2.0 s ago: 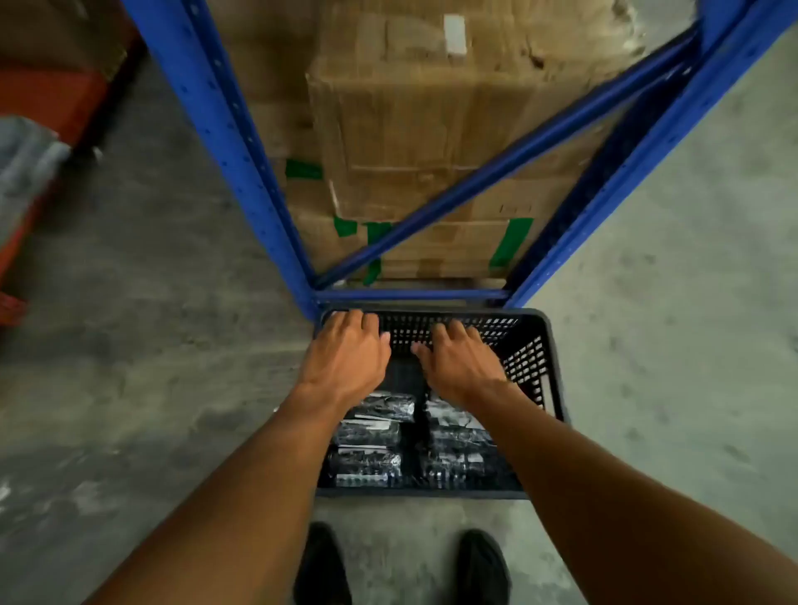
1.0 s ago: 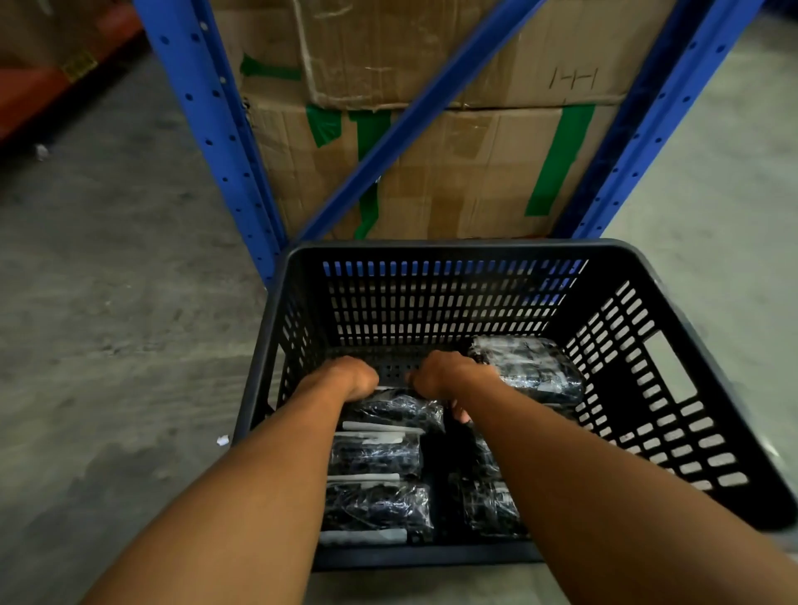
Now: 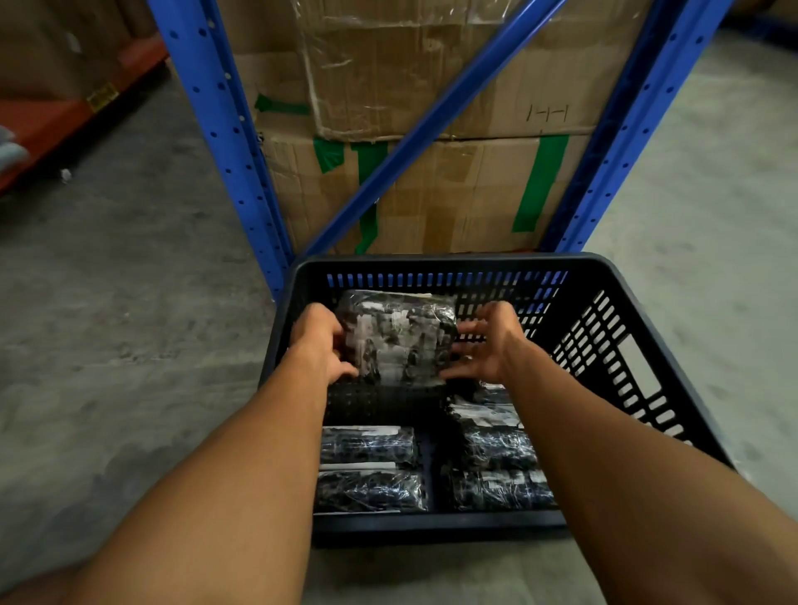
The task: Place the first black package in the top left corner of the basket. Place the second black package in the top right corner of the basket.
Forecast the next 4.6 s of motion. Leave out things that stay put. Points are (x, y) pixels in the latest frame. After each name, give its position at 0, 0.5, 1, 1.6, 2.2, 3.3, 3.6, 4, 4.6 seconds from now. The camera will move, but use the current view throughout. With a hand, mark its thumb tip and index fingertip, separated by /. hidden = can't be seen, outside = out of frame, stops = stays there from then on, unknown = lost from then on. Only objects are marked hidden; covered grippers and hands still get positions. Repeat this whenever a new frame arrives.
black wrapped package with white label: (397, 338) (407, 345) (398, 346) (380, 384) (381, 388) (394, 395) stops
black wrapped package with white label: (494, 393) (494, 393) (494, 393) (494, 393) (494, 393) (522, 337) (540, 331) (540, 348) (551, 381)
left hand: (340, 332)/(354, 324) (360, 344)/(379, 329) (362, 347)/(368, 323) (352, 395)/(344, 389) (343, 400)/(340, 388) (483, 361)/(467, 365) (504, 363)/(472, 347) (497, 363)/(468, 352) (495, 388)/(475, 389)
right hand: (464, 319)/(450, 328) (450, 349)/(448, 334) (432, 347)/(430, 334) (400, 393)/(414, 375) (404, 396)/(418, 383) (535, 367)/(545, 366) (515, 357)/(534, 355) (509, 364)/(533, 379) (530, 384)/(546, 397)

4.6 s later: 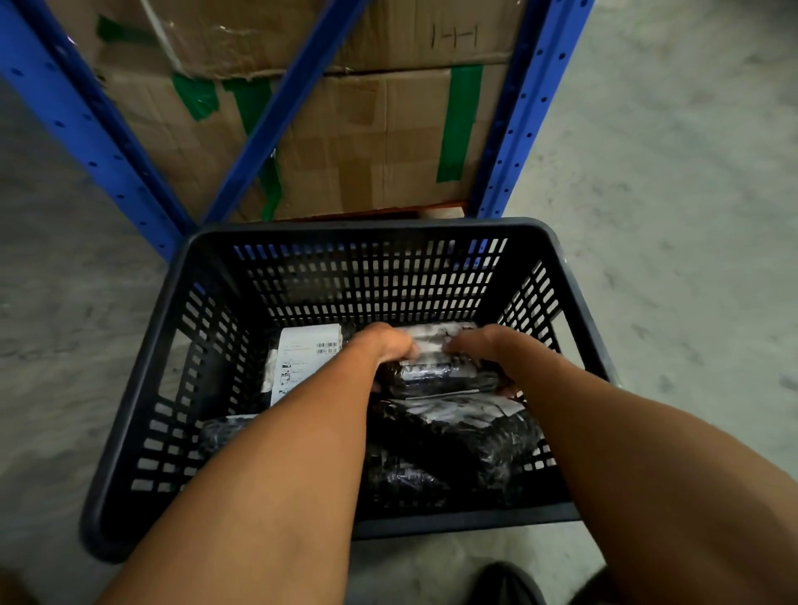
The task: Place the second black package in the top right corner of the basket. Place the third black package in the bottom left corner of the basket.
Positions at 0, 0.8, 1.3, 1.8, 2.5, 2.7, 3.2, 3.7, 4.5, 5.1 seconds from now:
black wrapped package with white label: (436, 358) (390, 315) (387, 318) (331, 330) (283, 365) (282, 366) (297, 386) stops
black wrapped package with white label: (459, 432) (459, 432) (459, 432) (459, 432) (459, 432) (459, 432) (459, 432) (464, 418) (402, 311) (391, 315)
left hand: (417, 354)/(400, 356) (358, 302)/(357, 300) (355, 317)/(350, 268) (315, 318)/(306, 308) (270, 371)/(260, 353) (266, 369)/(262, 357) (314, 320)/(309, 307) (437, 380)/(416, 383) (347, 273)/(358, 288) (344, 290)/(365, 297)
right hand: (451, 347)/(465, 360) (444, 287)/(434, 284) (447, 319)/(450, 304) (356, 330)/(378, 317) (314, 355)/(343, 351) (317, 354)/(348, 351) (386, 340)/(400, 335) (471, 400)/(477, 391) (479, 276)/(472, 284) (438, 310)/(428, 304)

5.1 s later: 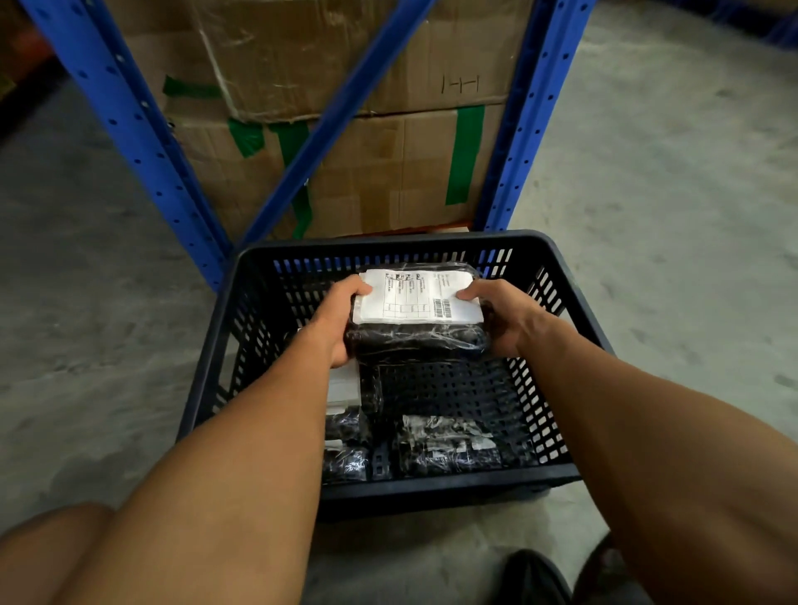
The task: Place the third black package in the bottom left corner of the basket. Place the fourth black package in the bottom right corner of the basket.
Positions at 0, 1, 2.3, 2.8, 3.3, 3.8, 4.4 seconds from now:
black wrapped package with white label: (418, 311) (368, 315) (319, 339) stops
black wrapped package with white label: (449, 447) (449, 447) (449, 447) (449, 447) (447, 457) (455, 358) (452, 333)
left hand: (374, 293)/(391, 301) (351, 301)/(354, 312) (284, 351)/(279, 340) (408, 343)/(408, 337) (421, 426)/(404, 436) (428, 335)/(428, 341) (399, 331)/(394, 303)
right hand: (456, 308)/(446, 305) (374, 293)/(416, 278) (335, 344)/(362, 344) (450, 369)/(467, 366) (462, 420)/(476, 425) (474, 367)/(486, 366) (472, 322)/(468, 329)

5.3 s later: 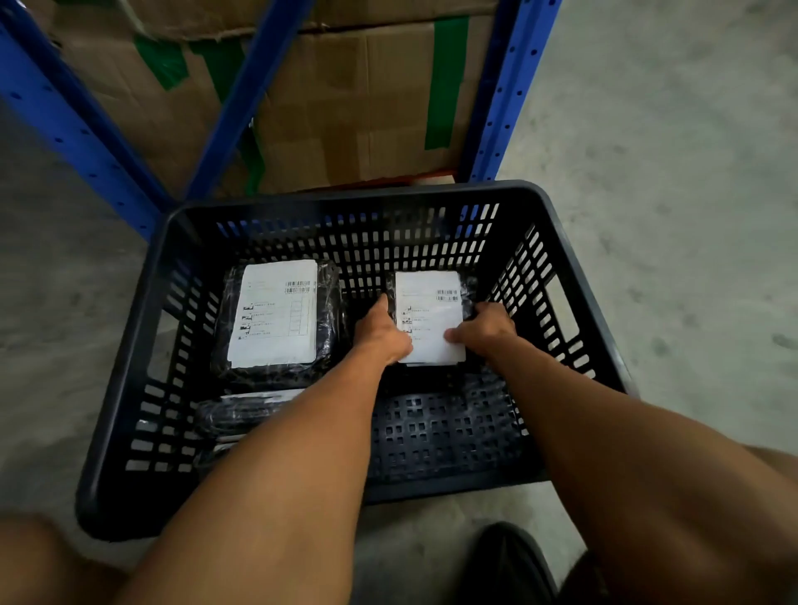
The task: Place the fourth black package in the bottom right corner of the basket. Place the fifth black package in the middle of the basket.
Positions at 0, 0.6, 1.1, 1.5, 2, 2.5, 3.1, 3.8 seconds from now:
black wrapped package with white label: (430, 318) (432, 339) (424, 345) stops
black wrapped package with white label: (247, 413) (247, 413) (247, 413) (254, 432) (249, 437) (374, 402) (411, 284) (445, 308)
left hand: (401, 347)/(381, 295) (413, 364)/(385, 321) (318, 320)/(310, 330) (223, 400)/(226, 375) (240, 424)/(236, 417) (354, 352)/(333, 348) (374, 222)/(366, 237) (419, 306)/(395, 289)
right hand: (445, 333)/(460, 322) (454, 348)/(473, 335) (404, 347)/(415, 338) (323, 382)/(331, 388) (314, 399)/(317, 409) (413, 316)/(433, 323) (445, 226)/(465, 251) (451, 311)/(472, 303)

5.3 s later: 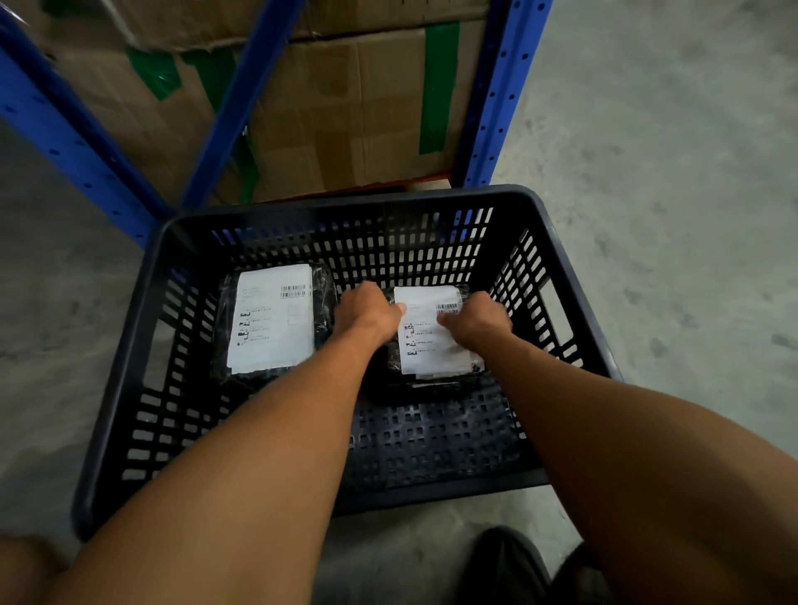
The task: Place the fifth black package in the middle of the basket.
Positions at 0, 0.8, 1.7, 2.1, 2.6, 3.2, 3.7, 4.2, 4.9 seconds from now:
black wrapped package with white label: (434, 332) (437, 367) (437, 367) (437, 367) (437, 367) (437, 367) (437, 367) (437, 367) hidden
black wrapped package with white label: hidden (306, 437) (417, 352) (407, 293) (390, 256) (419, 263) (427, 289) (429, 302) (433, 309)
left hand: (402, 303)/(386, 310) (258, 428)/(244, 430) (360, 355)/(343, 380) (376, 231)/(348, 277) (325, 181)/(325, 241) (391, 269)/(355, 262) (406, 326)/(371, 269) (411, 331)/(372, 277) (414, 341)/(374, 286)
right hand: (438, 315)/(460, 316) (297, 426)/(337, 431) (431, 330)/(449, 365) (452, 274)/(444, 314) (442, 201)/(433, 287) (426, 290)/(450, 274) (442, 313)/(454, 298) (444, 317)/(455, 302) (451, 327)/(464, 313)

